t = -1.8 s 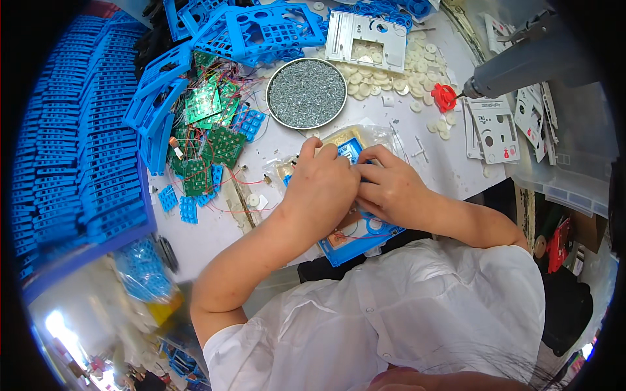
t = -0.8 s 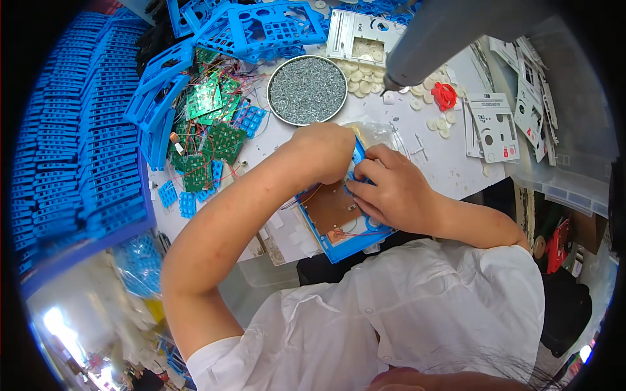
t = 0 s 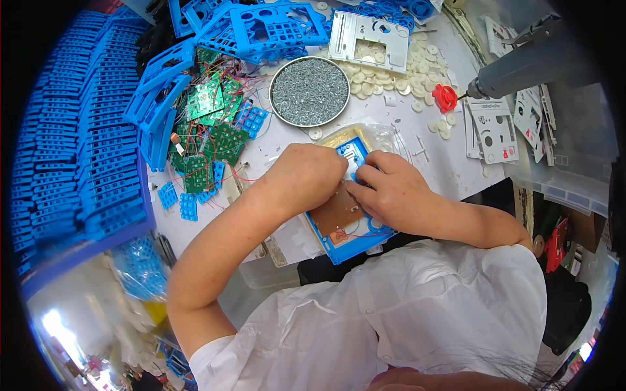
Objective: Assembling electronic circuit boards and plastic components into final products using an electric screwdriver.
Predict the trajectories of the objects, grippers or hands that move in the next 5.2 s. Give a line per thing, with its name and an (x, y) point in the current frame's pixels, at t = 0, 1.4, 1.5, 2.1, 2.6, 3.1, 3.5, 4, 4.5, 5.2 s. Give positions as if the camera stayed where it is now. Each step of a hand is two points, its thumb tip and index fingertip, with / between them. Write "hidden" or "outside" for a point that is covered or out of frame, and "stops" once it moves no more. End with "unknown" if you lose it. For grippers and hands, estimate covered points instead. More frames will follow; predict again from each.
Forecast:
brown circuit board with wires: (335, 210) (330, 193) stops
left hand: (333, 179)/(326, 175) (338, 218)/(339, 185) (338, 217)/(341, 183) (296, 159)/(290, 156) (312, 184)/(306, 181) (311, 190)/(310, 184) (313, 189)/(310, 183) (319, 189)/(315, 183) (328, 193)/(322, 187) (297, 174)/(297, 168)
right hand: (367, 202)/(353, 186) (373, 191)/(357, 172) (370, 190)/(354, 171) (361, 187)/(351, 173) (324, 181)/(322, 172) (352, 191)/(320, 159) (351, 162)/(315, 128) outside outside (282, 51)/(293, 67)

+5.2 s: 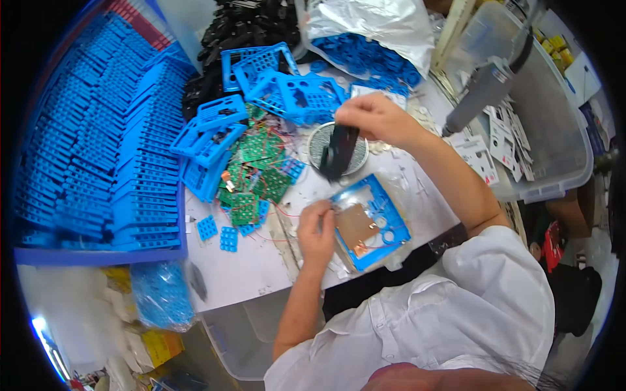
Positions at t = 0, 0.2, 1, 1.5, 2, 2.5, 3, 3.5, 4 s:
long black plastic component: (339, 151) (389, 217) (378, 220) (364, 216) (356, 209) (353, 212) stops
left hand: (330, 213)/(330, 208) (324, 212)/(325, 208) (327, 215)/(327, 213) (338, 223)/(339, 217) (347, 225)/(347, 221) (349, 225)/(345, 224) (346, 230)/(344, 228) (348, 224)/(342, 226) (349, 225)/(346, 226)
right hand: (335, 115)/(338, 128) (359, 207)/(363, 201) (389, 238)/(383, 216) (383, 233)/(368, 210) (379, 232)/(368, 210) (380, 233)/(361, 215) (382, 232)/(362, 217) (381, 231)/(361, 220) (383, 235)/(361, 223)

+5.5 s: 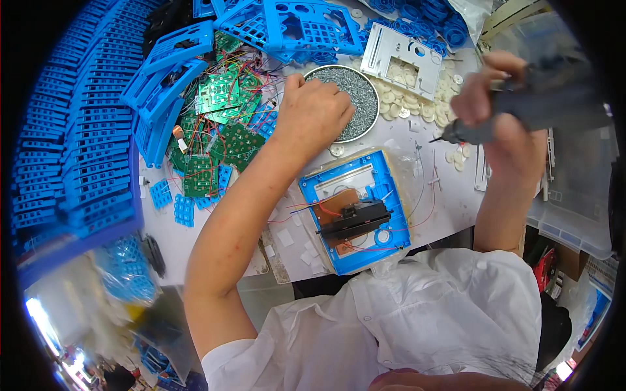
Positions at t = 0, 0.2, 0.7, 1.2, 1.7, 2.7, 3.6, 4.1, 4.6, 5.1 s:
gray electric screwdriver: (538, 109) (520, 140) (506, 229) (481, 216) (467, 234) (479, 263) (520, 163) (529, 130) (547, 124) (543, 108)
long black plastic component: (355, 222) (355, 222) (350, 230) (345, 229) (342, 230) (355, 229) (360, 227) stops
left hand: (344, 113)/(338, 110) (347, 145)/(338, 141) (344, 219)/(344, 217) (347, 240)/(330, 215) (348, 241)/(333, 217) (351, 245)/(344, 223) (334, 211)/(321, 193) (330, 206)/(321, 203) (334, 211)/(326, 202) (399, 162)/(393, 159)
right hand: (512, 136)/(485, 51) (455, 199)/(423, 102) (423, 290)/(403, 236) (391, 262)/(380, 217) (368, 270)/(359, 233) (378, 270)/(377, 238) (456, 177)/(434, 118) (477, 139)/(454, 74) (474, 125)/(477, 58) (432, 130)/(430, 66)

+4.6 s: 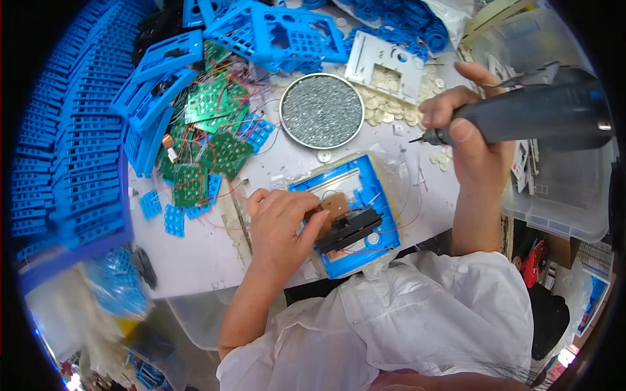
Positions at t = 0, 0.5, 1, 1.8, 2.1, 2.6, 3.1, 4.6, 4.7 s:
gray electric screwdriver: (526, 115) (523, 100) (545, 143) (512, 110) (520, 134) stops
long black plastic component: (349, 230) (349, 230) (349, 230) (349, 230) (349, 230) (348, 229) (345, 236) (336, 227) (336, 227)
left hand: (324, 214)/(316, 206) (385, 163)/(379, 159) (356, 184)/(363, 177) (303, 199)/(293, 187) (319, 197)/(313, 192) (315, 207)/(312, 203) (313, 216)/(312, 210) stops
right hand: (456, 121)/(457, 60) (416, 127)/(412, 69) (464, 161)/(457, 83) (425, 136)/(451, 75) (417, 214)/(467, 166) (351, 242)/(339, 197) (362, 246)/(346, 212) (359, 232)/(336, 212) (359, 233)/(337, 213)

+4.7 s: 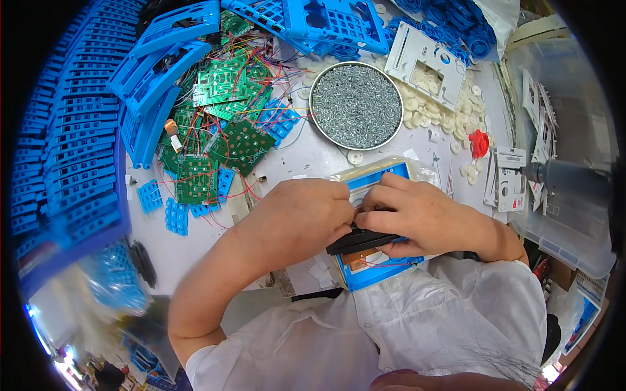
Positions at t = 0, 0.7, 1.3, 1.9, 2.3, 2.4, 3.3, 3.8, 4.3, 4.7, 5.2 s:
gray electric screwdriver: (577, 182) (577, 182) (577, 182) (577, 182) (577, 182) (577, 182) (550, 269) (575, 153) (594, 181) stops
long black plastic component: (362, 239) (358, 241) (355, 242) (359, 240) (362, 238) (364, 232) (371, 230) (372, 233) (366, 243) stops
left hand: (341, 230)/(338, 224) (339, 226)/(334, 220) (342, 221)/(336, 221) (340, 197)/(332, 201) (347, 259)/(336, 232) (348, 260)/(336, 236) (347, 254)/(346, 230) (348, 218)/(342, 209) (345, 229)/(346, 222) (346, 234)/(347, 231) (347, 241)/(346, 240)
right hand: (386, 246)/(368, 226) (387, 250)/(365, 231) (383, 253)/(366, 233) (389, 248)/(365, 222) (410, 270)/(409, 241) (479, 297)/(487, 263) (498, 329)/(478, 252) (510, 168)/(539, 88) (385, 245)/(372, 224) (385, 247)/(371, 220) (386, 253)/(371, 233)

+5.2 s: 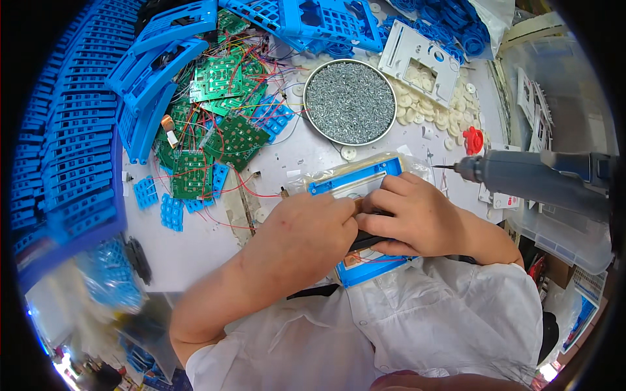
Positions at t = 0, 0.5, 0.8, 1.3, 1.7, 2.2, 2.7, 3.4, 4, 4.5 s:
gray electric screwdriver: (540, 178) (540, 178) (540, 178) (540, 178) (540, 178) (540, 178) (540, 178) (495, 243) (489, 273) (481, 230)
long black plastic component: (365, 238) (353, 240) (353, 239) (354, 238) (358, 238) (360, 237) (367, 230) (359, 237) (353, 243) (361, 237)
left hand: (341, 235)/(340, 235) (341, 220)/(336, 215) (344, 218)/(341, 213) (345, 214)/(338, 215) (346, 215)/(337, 217) (347, 223)/(341, 209) (344, 250)/(344, 226) (351, 256)/(348, 226) (354, 253)/(348, 229) (353, 249)/(349, 226)
right hand: (380, 248)/(365, 227) (379, 238)/(368, 228) (381, 239)/(367, 226) (380, 241)/(362, 219) (378, 250)/(367, 217) (378, 252)/(365, 219) (603, 210)/(598, 141) (398, 285)/(409, 237) (364, 284)/(382, 262) (386, 287)/(396, 208)

